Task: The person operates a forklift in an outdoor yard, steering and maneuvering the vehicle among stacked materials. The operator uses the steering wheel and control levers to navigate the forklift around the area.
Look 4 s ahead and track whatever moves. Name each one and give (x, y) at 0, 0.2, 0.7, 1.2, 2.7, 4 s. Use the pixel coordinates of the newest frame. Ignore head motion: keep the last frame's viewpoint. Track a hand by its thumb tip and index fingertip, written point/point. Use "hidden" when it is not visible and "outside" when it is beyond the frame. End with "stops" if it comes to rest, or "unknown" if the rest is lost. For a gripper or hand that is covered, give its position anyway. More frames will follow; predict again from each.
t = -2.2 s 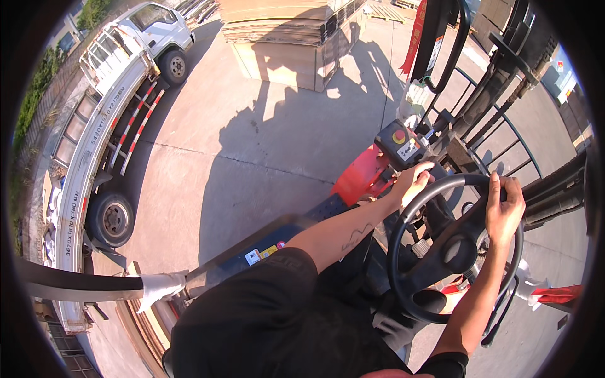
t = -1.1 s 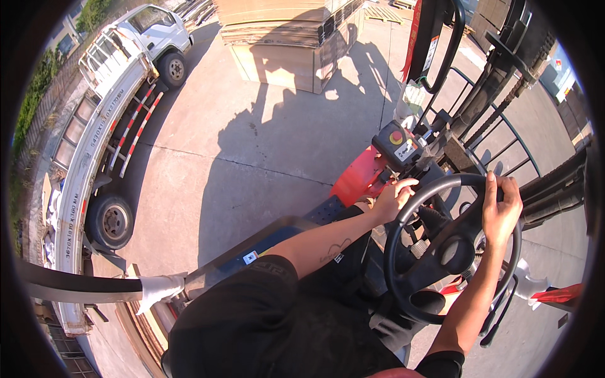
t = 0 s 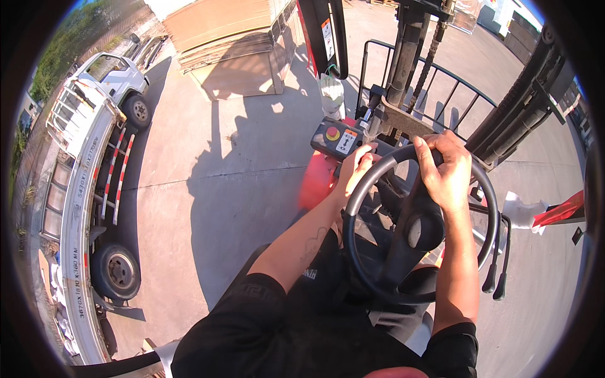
black steering wheel: (422, 225) (292, 345) outside outside (451, 301) (517, 308)
black outer hydraulic lever: (501, 285) (501, 285) (501, 285) (501, 285) (501, 285) (543, 319)
left hand: (369, 156)/(373, 146) (282, 228)/(292, 212) (278, 331)/(285, 320) (292, 313)/(301, 302) (376, 337)/(380, 265) (487, 362)/(492, 360)
right hand: (417, 143)/(425, 149) (264, 268)/(285, 275) outside (246, 377)/outside (387, 353)/(401, 346) (543, 326)/(548, 317)

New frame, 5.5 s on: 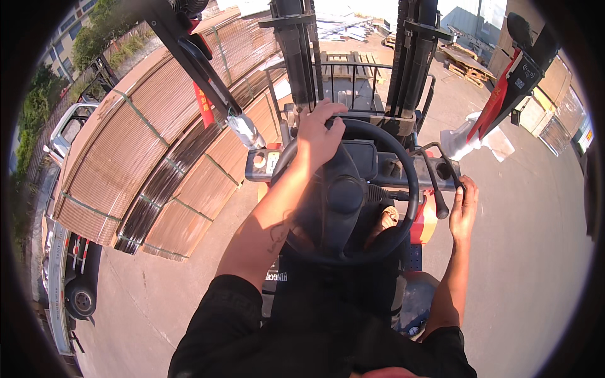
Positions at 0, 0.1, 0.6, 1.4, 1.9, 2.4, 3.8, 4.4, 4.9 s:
black steering wheel: (344, 193) (348, 180) (344, 128) (338, 91) (340, 67) (362, 80) (340, 36) (341, 28) (341, 28)
black inner hydraulic lever: (440, 200) (440, 200) (419, 123) (384, 60) (384, 60) (384, 60) (384, 60) (384, 60) (375, 36)
black outer hydraulic lever: (459, 183) (459, 172) (438, 130) (410, 83) (415, 78) (418, 71) (390, 42) (385, 35) (386, 35)
parking brake lever: (300, 34) (300, 34) (300, 34) (300, 34) (300, 34) (300, 34) (300, 34) (314, 21) (314, 32)
left hand: (340, 121)/(345, 111) (388, 116)/(392, 109) (349, 189)/(357, 183) (367, 53)/(370, 52) (317, 85)/(321, 77) (398, 96)/(403, 93) (321, 40)/(323, 38) (309, 36)/(307, 35) (306, 51)/(307, 55)
right hand: (463, 189)/(461, 178) (464, 178)/(462, 167) (420, 150)/(427, 140) (407, 83)/(408, 80) (418, 84)/(417, 81) (424, 76)/(423, 77) (394, 48)/(394, 49) (386, 44)/(387, 42) (373, 40)/(375, 38)

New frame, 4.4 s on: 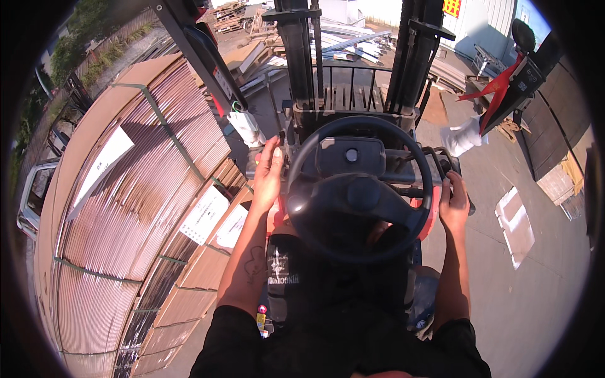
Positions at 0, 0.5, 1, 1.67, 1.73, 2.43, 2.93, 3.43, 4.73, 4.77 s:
black steering wheel: (360, 190) (360, 190) (360, 190) (360, 190) (360, 190) (360, 190) (371, 218) (370, 239) (357, 306) (357, 310)
black inner hydraulic lever: (441, 176) (433, 166) (435, 185) (449, 203) (450, 205) (465, 227) stops
black outer hydraulic lever: (460, 185) (463, 187) (463, 187) (465, 173) (467, 172) (479, 273) stops
left hand: (277, 152)/(275, 137) (275, 171)/(279, 174) (279, 179)/(282, 177) (309, 191)/(307, 178) (311, 190)/(309, 178) (310, 188)/(311, 179) (309, 206)/(305, 190) (305, 217)/(305, 204) (284, 286)/(284, 270) (283, 289)/(282, 273)
right hand: (448, 183)/(450, 175) (426, 176)/(430, 165) (426, 210)/(425, 197) (452, 172)/(449, 163) (456, 166)/(452, 157) (360, 218)/(363, 179) (307, 237)/(293, 222) (309, 220)/(299, 208) (387, 357)/(390, 359) (376, 365)/(379, 368)

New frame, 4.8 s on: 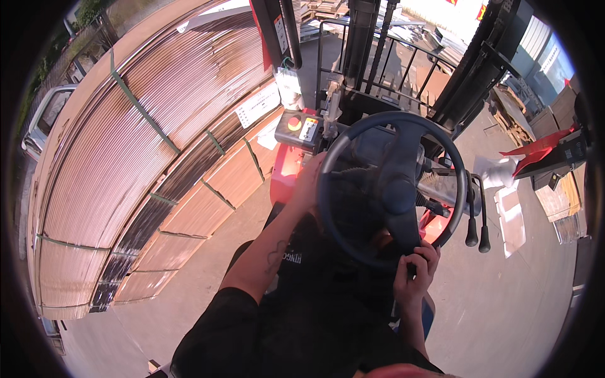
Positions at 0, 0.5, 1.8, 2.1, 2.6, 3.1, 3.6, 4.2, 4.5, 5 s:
black steering wheel: (393, 192) (378, 242) (333, 256) (348, 310) (406, 337) outside (397, 316) (423, 284) (431, 251) (415, 257)
black inner hydraulic lever: (472, 230) (472, 230) (472, 230) (472, 230) (457, 361) outside (448, 364) (476, 324) (489, 292) (486, 302)
wooden pallet: hidden hidden (364, 159) (364, 159) (462, 223) (465, 268) (462, 211) (480, 152) (480, 128) (480, 103)
left hand: (326, 167)/(328, 154) (311, 213)/(315, 194) (275, 231)/(280, 222) (297, 267)/(296, 253) (351, 331)/(351, 311) outside outside (506, 285)/(496, 280) (459, 335)/(453, 329) (420, 354)/(412, 350)
right hand: (406, 255)/(411, 255) (318, 310)/(316, 313) (356, 310)/(360, 309) (372, 362)/(385, 355) (442, 363)/(446, 357) outside (432, 364)/(436, 359) (460, 327)/(465, 319) (475, 297)/(477, 292) (472, 308)/(476, 301)

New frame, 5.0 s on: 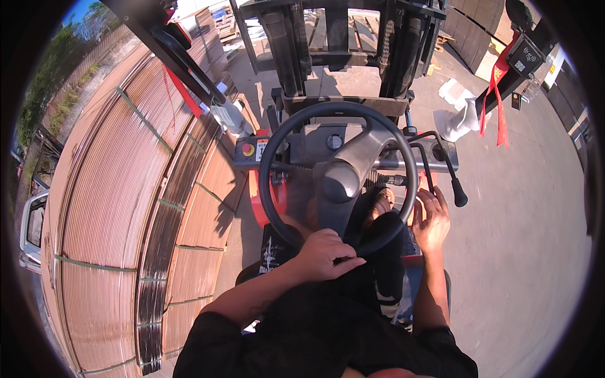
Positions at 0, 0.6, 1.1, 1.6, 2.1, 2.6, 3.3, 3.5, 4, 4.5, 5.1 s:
black steering wheel: (338, 180) (339, 201) (372, 199) (351, 128) (346, 81) (351, 69) (342, 42) (342, 33) (343, 36) (346, 31) (348, 21)
black inner hydraulic lever: (431, 187) (435, 212) (476, 197) (459, 113) (434, 63) (422, 42) (402, 22) (398, 18) stops
black outer hydraulic lever: (458, 190) (458, 190) (458, 190) (491, 125) (456, 64) (436, 40) (410, 17) (405, 12) (401, 6) stops
wooden pallet: (338, 33) (340, 32) (378, 17) (365, 2) outside outside outside stops
left hand: (364, 262)/(351, 260) (380, 299)/(368, 296) (463, 287)/(453, 282) (399, 19)/(391, 34) outside/(343, 10) (412, 69)/(401, 69) (394, 15)/(390, 19) outside (330, 18)/(330, 21) outside/(382, 2) outside
right hand: (422, 203)/(422, 193) (425, 231)/(425, 222) (480, 213)/(481, 200) (471, 130)/(469, 105) (439, 65)/(432, 45) (425, 40)/(419, 25) (403, 18)/(398, 8) stops

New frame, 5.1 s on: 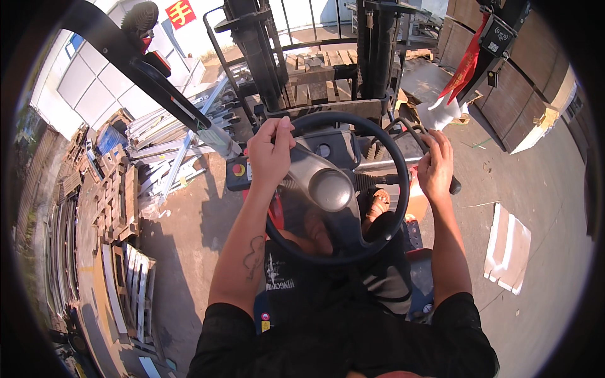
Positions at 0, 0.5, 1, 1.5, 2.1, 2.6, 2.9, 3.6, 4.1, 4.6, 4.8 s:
black steering wheel: (332, 188) (327, 191) (325, 193) (325, 193) (325, 193) (333, 212) (266, 236) (223, 246) (289, 235) (301, 302) (316, 326)
black inner hydraulic lever: (423, 146) (419, 145) (417, 146) (418, 166) (432, 216) stops
black outer hydraulic lever: (450, 177) (447, 178) (445, 178) (411, 233) stops
left hand: (284, 118)/(290, 129) (286, 121)/(289, 119) (242, 146)/(256, 141) (260, 183)/(262, 176) (260, 200)/(265, 194) (261, 216)/(268, 208) (210, 233)/(215, 225) (181, 237)/(185, 230) (228, 232)/(235, 230) (238, 293)/(241, 288) (259, 318)/(256, 310)
right hand: (431, 158)/(425, 136) (428, 157)/(422, 136) (426, 159)/(419, 137) (425, 183)/(424, 167) (307, 270)/(296, 242) (278, 243)/(265, 208) (205, 198)/(202, 187) (156, 213)/(151, 207) (310, 291)/(309, 291) (267, 366)/(259, 367) outside

